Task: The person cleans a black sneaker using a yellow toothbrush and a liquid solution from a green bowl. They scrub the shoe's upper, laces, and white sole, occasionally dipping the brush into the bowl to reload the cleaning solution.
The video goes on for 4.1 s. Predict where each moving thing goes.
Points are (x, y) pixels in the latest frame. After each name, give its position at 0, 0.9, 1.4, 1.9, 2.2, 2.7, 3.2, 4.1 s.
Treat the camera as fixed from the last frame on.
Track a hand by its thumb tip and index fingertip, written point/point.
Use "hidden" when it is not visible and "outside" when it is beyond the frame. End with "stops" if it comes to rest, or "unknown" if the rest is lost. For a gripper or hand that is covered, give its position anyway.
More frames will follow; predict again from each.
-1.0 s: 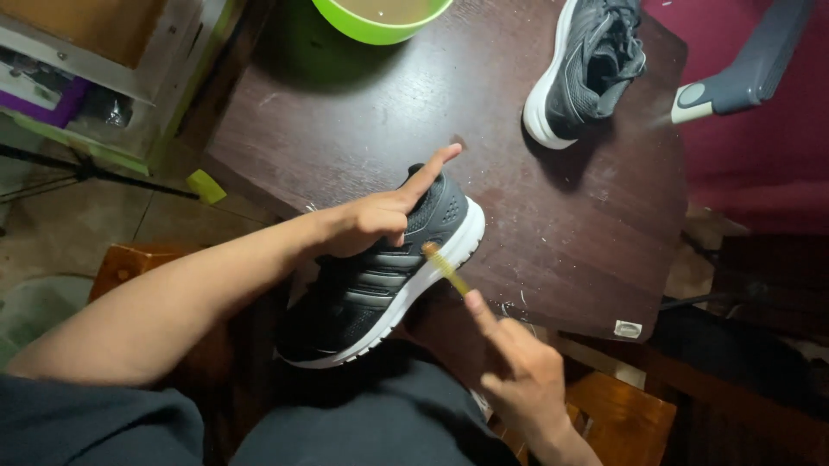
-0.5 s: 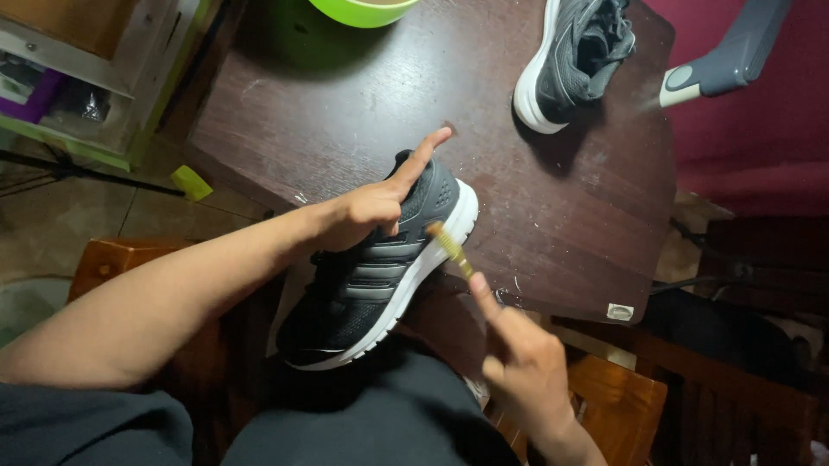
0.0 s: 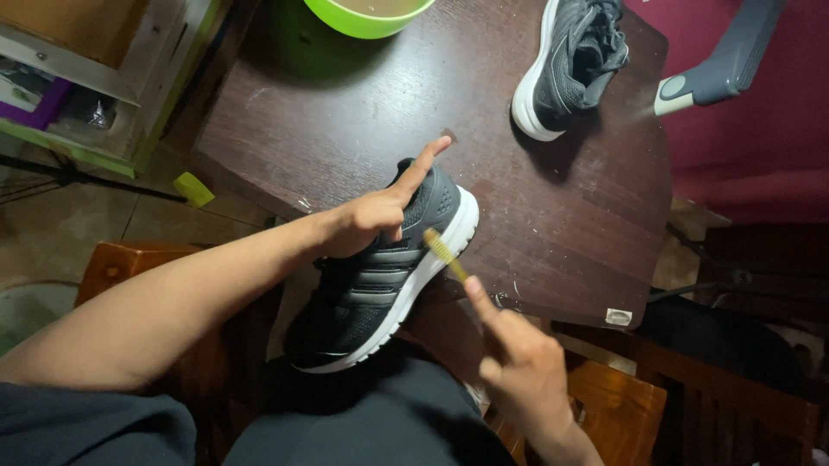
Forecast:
black sneaker with white sole: (382, 276) (398, 282) (402, 287) (397, 282) (395, 281) (394, 282) (390, 285) (389, 287)
yellow toothbrush: (455, 265) (447, 261) (472, 241) (424, 285) (439, 273) (463, 257) (525, 211) (507, 201)
left hand: (394, 236)/(444, 139) (391, 215)/(441, 134) (386, 225)/(435, 136) (381, 216)/(429, 132) (381, 214)/(426, 133) (388, 248)/(448, 134) (424, 272)/(447, 145) (424, 277)/(455, 153)
right hand: (484, 340)/(473, 287) (509, 343)/(470, 275) (519, 315)/(493, 255) (496, 340)/(449, 293) (487, 321)/(460, 278) (513, 298)/(475, 260) (571, 289)/(540, 233) (549, 262)/(519, 222)

